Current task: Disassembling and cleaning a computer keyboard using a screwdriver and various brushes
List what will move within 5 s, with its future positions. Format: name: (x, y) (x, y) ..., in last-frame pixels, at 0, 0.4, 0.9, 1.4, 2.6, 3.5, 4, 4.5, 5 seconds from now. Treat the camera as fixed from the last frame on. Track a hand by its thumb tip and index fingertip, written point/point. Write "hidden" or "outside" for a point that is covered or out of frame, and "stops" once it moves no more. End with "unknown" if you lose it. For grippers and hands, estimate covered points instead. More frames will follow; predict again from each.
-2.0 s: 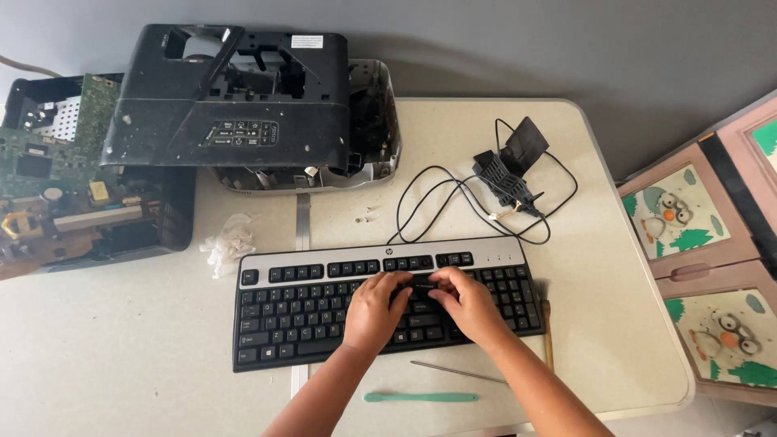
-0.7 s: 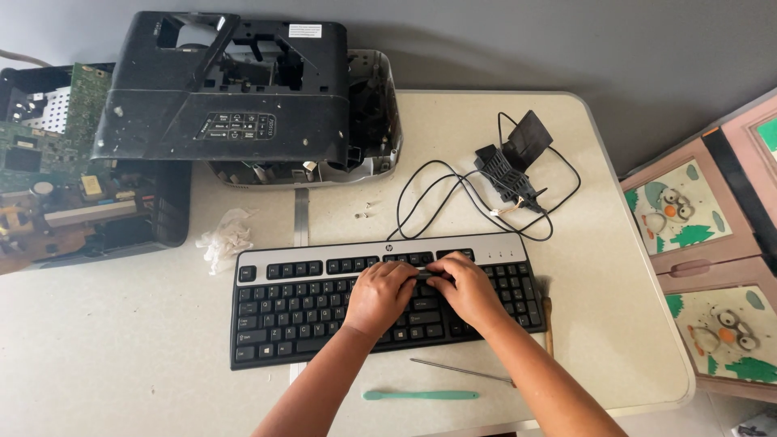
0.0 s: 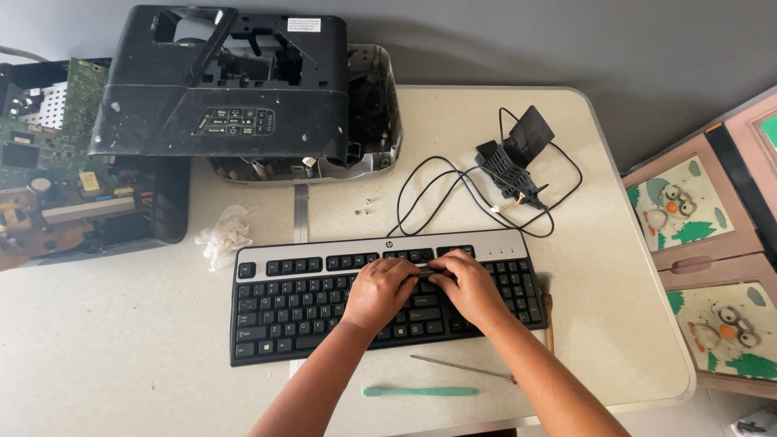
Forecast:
black keycap: (425, 271) (423, 271) (426, 274) (426, 273) (440, 362) (428, 271) stops
left hand: (417, 279)/(417, 271) (417, 281)/(415, 278) (418, 296)/(423, 274) (413, 295)/(422, 272) (423, 380)/(427, 374) (419, 278)/(416, 270) (414, 272)/(412, 270) (416, 276)/(408, 262) (415, 274)/(411, 270)
right hand: (431, 276)/(430, 264) (429, 279)/(429, 267) (438, 302)/(430, 267) (433, 296)/(429, 267) (455, 365)/(456, 358) (437, 275)/(434, 265) (432, 278)/(429, 265) stops

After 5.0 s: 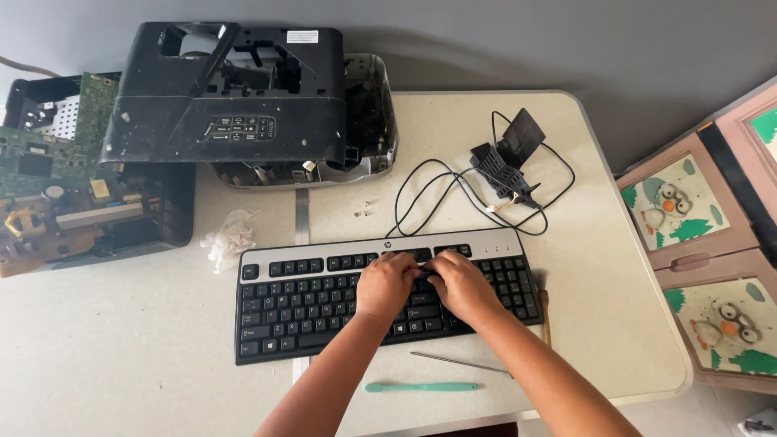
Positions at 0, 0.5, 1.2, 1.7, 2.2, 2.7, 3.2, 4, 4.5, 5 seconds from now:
red-handled screwdriver: (478, 365) (478, 365) (478, 365) (478, 365) (478, 365) (478, 365) (457, 360) (325, 299) (285, 287) (299, 298)
left hand: (415, 274)/(411, 270) (419, 274)/(418, 275) (349, 306)/(356, 296) (245, 345)/(238, 323) (233, 325)/(232, 308) (234, 312)/(242, 299) (257, 328)/(246, 304) stops
right hand: (431, 278)/(428, 268) (439, 299)/(428, 271) (456, 297)/(426, 277) (442, 318)/(414, 285) unknown

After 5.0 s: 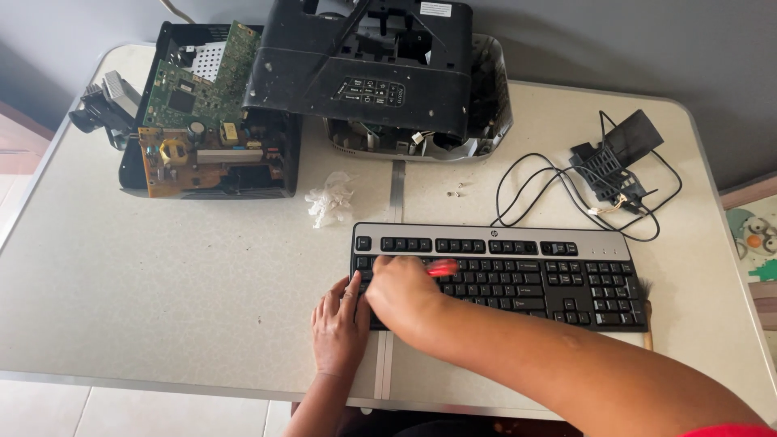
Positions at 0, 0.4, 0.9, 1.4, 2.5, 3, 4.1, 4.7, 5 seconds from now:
red-handled screwdriver: (413, 276) (446, 314) (444, 282) (440, 281) (431, 315) (449, 268) (446, 282) (448, 277) (442, 256)
left hand: (362, 299)/(357, 276) (364, 297)/(356, 275) (364, 301)/(364, 284) (364, 302)/(363, 286) (363, 298)/(359, 271) (364, 297)/(361, 271) (366, 297)/(354, 272) (366, 300)/(362, 291) (364, 300)/(362, 292)
right hand: (382, 294)/(388, 296) (441, 313)/(402, 289) (410, 283)/(404, 281) (419, 291)/(416, 295) (403, 297)/(390, 286) (433, 274)/(412, 276) (419, 280)/(424, 281) (414, 278)/(424, 279) (402, 270)/(410, 264)

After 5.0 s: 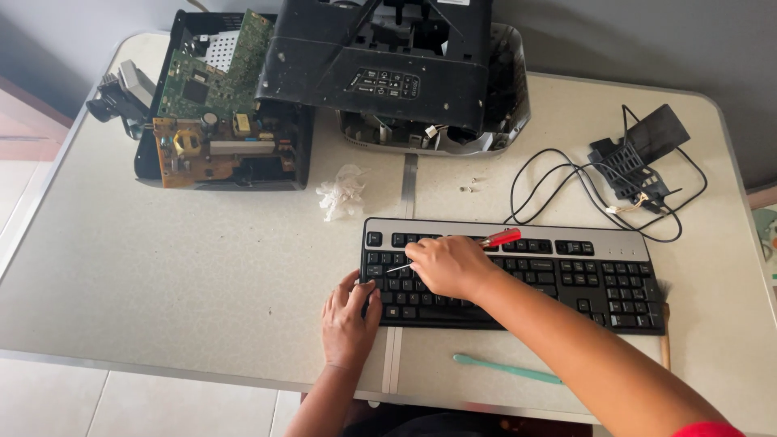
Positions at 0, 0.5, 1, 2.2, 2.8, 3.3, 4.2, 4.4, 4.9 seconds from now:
red-handled screwdriver: (454, 252) (457, 265) (455, 266) (457, 294) (427, 315) (449, 301) (452, 266) (445, 249) (426, 225)
left hand: (374, 295)/(372, 286) (379, 285)/(374, 263) (383, 274)/(377, 262) (375, 284)/(359, 268) (372, 284)/(369, 268) stops
right hand: (413, 266)/(421, 260) (411, 270)/(426, 267) (414, 272)/(423, 265) (416, 285)/(420, 286) (410, 303)/(408, 297) (417, 292)/(409, 284) (410, 270)/(415, 277) (405, 255)/(408, 265) (396, 253)/(398, 261)

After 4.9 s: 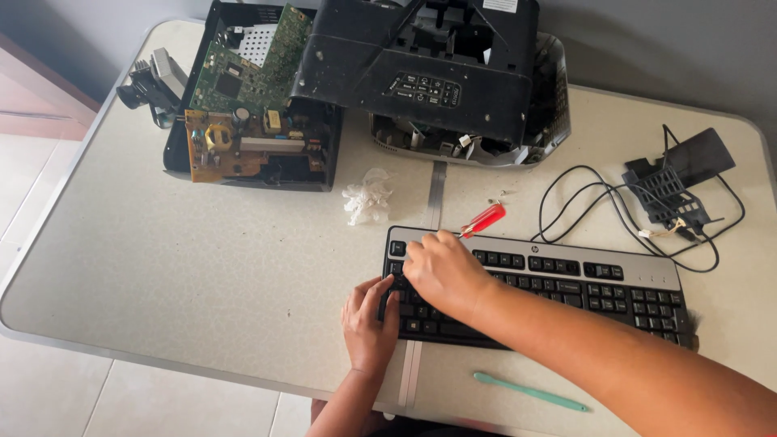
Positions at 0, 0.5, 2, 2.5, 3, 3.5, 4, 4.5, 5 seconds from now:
red-handled screwdriver: (453, 239) (440, 211) (488, 253) (538, 325) (475, 280) (420, 249) (439, 251) (465, 262) (497, 285)
left hand: (393, 297)/(391, 280) (394, 295)/(389, 278) (388, 294)/(386, 283) (391, 300)/(391, 281) (389, 299)/(392, 278) (387, 301)/(389, 295) (386, 305)/(392, 283) (388, 304)/(395, 282) (398, 307)/(401, 296)
right hand: (420, 266)/(421, 274) (405, 252)/(419, 250) (420, 264)/(452, 251) (498, 318)/(479, 299) (431, 282)/(436, 295) (397, 279)/(400, 283) (414, 274)/(412, 277) (432, 281)/(428, 279) (458, 283)/(442, 281)

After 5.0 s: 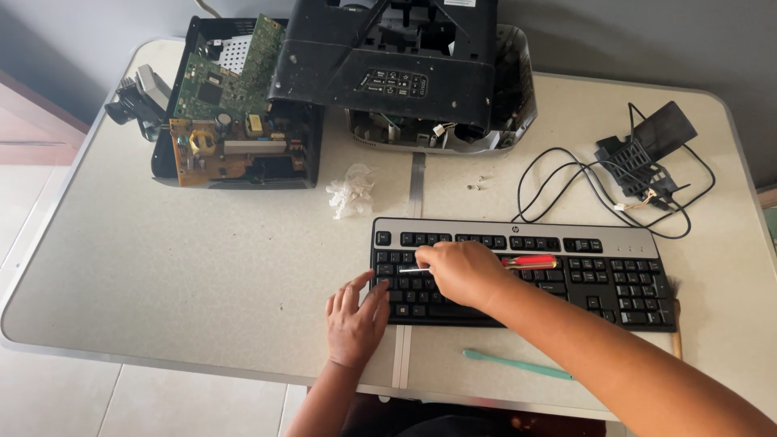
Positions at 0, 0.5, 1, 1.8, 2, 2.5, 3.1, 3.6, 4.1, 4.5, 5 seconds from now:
red-handled screwdriver: (478, 266) (459, 273) (445, 311) (435, 312) (435, 311) (435, 309) (473, 279) (419, 251) (468, 265) (464, 260) (459, 258)
left hand: (383, 293)/(386, 282) (388, 292)/(385, 289) (385, 295)/(384, 289) (390, 279)/(386, 267) (388, 275)/(389, 264) (384, 276)/(379, 265) (385, 277)/(380, 260) (377, 270)/(375, 261) (391, 279)/(382, 263) (392, 279)/(380, 266) (392, 285)/(379, 271)
right hand: (440, 267)/(426, 267) (417, 281)/(415, 283) (420, 295)/(412, 291) (412, 304)/(407, 292) (416, 298)/(411, 291) (415, 295)/(412, 293) (433, 269)/(426, 274) (389, 268)/(392, 274) (424, 266)/(425, 269) (422, 264)/(426, 266) (415, 266)/(420, 265)

